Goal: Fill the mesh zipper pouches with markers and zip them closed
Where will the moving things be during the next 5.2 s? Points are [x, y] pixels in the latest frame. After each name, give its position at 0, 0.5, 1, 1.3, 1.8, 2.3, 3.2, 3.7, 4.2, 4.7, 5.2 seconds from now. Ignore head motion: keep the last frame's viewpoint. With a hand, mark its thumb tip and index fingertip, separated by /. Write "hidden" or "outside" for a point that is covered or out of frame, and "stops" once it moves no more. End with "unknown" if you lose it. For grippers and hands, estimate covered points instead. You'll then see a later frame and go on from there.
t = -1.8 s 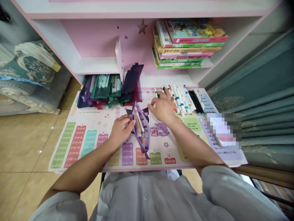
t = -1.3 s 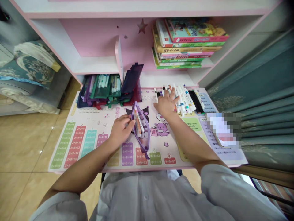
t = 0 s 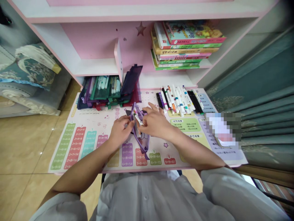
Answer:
purple mesh zipper pouch: [141, 130] [140, 131] [141, 129] [141, 129] [141, 129] [141, 131] [139, 128] [135, 132] [133, 119] [127, 119] [128, 119]
white marker: [139, 121] [138, 121] [138, 123] [138, 123] [138, 123] [138, 123] [138, 123] [134, 128] hidden hidden hidden
black marker: [159, 101] [159, 101] [159, 101] [156, 100] [155, 102] [145, 123] [139, 124] [137, 130] [133, 120] [124, 121] [127, 121]
left hand: [133, 121]/[132, 128] [133, 121]/[131, 129] [133, 121]/[132, 129] [133, 121]/[132, 129] [133, 121]/[132, 128] [133, 121]/[131, 128] [131, 124]/[133, 128] [128, 123]/[129, 126] [126, 112]/[128, 114] [150, 120]/[147, 121] [153, 119]/[151, 121]
right hand: [141, 126]/[144, 129] [139, 121]/[142, 122] [158, 104]/[161, 100] [157, 105]/[161, 101] [153, 105]/[157, 104] [143, 123]/[149, 126] [144, 104]/[136, 101] [145, 110]/[143, 111] [149, 115]/[149, 118] [155, 118]/[155, 121] [156, 119]/[156, 122]

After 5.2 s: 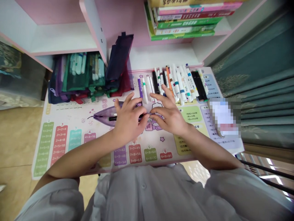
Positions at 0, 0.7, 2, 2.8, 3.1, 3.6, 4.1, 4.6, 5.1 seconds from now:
purple mesh zipper pouch: [115, 115] [114, 116] [123, 115] [124, 115] [124, 115] [125, 115] [126, 115] [131, 114] [133, 114]
left hand: [146, 114]/[145, 116] [144, 114]/[141, 119] [138, 113]/[137, 119] [136, 114]/[136, 120] [136, 114]/[135, 120] [134, 114]/[134, 120] [134, 113]/[133, 120] [131, 113]/[131, 119] [129, 112]/[129, 119]
right hand: [151, 114]/[151, 116] [149, 114]/[149, 115] [154, 114]/[151, 113] [154, 114]/[154, 114] [154, 114]/[153, 113] [155, 113]/[155, 114] [156, 113]/[156, 114] stops

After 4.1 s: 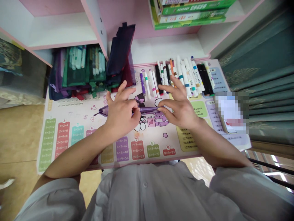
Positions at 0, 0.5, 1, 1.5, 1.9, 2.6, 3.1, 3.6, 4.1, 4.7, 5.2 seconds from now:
purple mesh zipper pouch: [128, 110] [133, 110] [135, 110] [134, 110] stops
left hand: [136, 109]/[135, 115] [133, 108]/[133, 115] [131, 108]/[131, 115] [129, 108]/[130, 114] [128, 107]/[129, 114] [127, 107]/[130, 112] [125, 107]/[126, 114] [123, 107]/[123, 114] [122, 107]/[123, 114] [122, 107]/[122, 114] [119, 106]/[120, 113]

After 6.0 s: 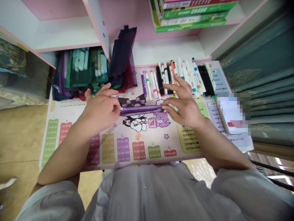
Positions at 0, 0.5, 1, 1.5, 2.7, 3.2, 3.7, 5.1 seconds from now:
purple mesh zipper pouch: [135, 110] [135, 109] [136, 109] [137, 108] [138, 111] [148, 122] [82, 96] [79, 70]
navy mesh zipper pouch: [123, 52] [123, 52] [123, 52] [123, 52] [123, 52] [123, 52] [123, 52] [115, 52]
left hand: [117, 106]/[118, 113] [114, 106]/[116, 112] [111, 105]/[112, 112] [108, 103]/[107, 110] [117, 110]/[116, 106] [121, 117]/[126, 117] [68, 95]/[78, 99] [111, 74]/[105, 71]
right hand: [163, 105]/[163, 107] [164, 105]/[163, 106] [164, 105]/[165, 106] [165, 105]/[165, 106] [164, 104]/[163, 107] [164, 102]/[162, 105] [166, 97]/[166, 93] [163, 101]/[162, 98]

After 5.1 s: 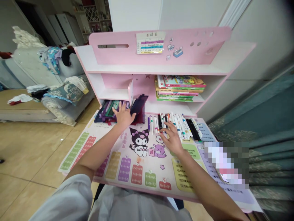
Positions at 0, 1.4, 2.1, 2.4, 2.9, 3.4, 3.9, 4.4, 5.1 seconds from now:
navy mesh zipper pouch: [138, 106] [136, 134] [134, 132] [138, 133] [133, 133] [124, 131] stops
left hand: [133, 113]/[130, 111] [129, 136]/[127, 139] [129, 132]/[129, 132] [124, 128]/[125, 130] [127, 132]/[127, 134] [140, 136]/[137, 134] [144, 134]/[140, 137] [138, 133]/[136, 137] [136, 134]/[134, 137]
right hand: [160, 133]/[160, 132] [142, 131]/[144, 129] [140, 136]/[142, 136] [152, 137]/[152, 135] [141, 136]/[142, 137] stops

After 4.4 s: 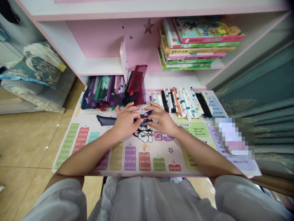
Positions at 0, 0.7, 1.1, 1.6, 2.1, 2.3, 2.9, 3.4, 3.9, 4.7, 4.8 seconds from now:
navy mesh zipper pouch: [120, 122] [120, 121] [122, 121] [124, 122] [125, 122] [126, 122] [129, 122] stops
left hand: [141, 119]/[139, 124] [139, 120]/[137, 125] [137, 120]/[134, 124] [135, 119]/[133, 124] [133, 118]/[131, 124] [132, 118]/[130, 124] [129, 117]/[128, 123] [128, 117]/[125, 122] [124, 118]/[121, 122] [118, 117]/[115, 121] [117, 117]/[115, 121]
right hand: [145, 123]/[147, 123] [144, 124]/[147, 124] [145, 123]/[148, 124] [146, 122]/[149, 123] [146, 122]/[149, 123] [147, 121]/[150, 122] [148, 121]/[151, 121] [149, 120]/[152, 120] [150, 119]/[153, 120] stops

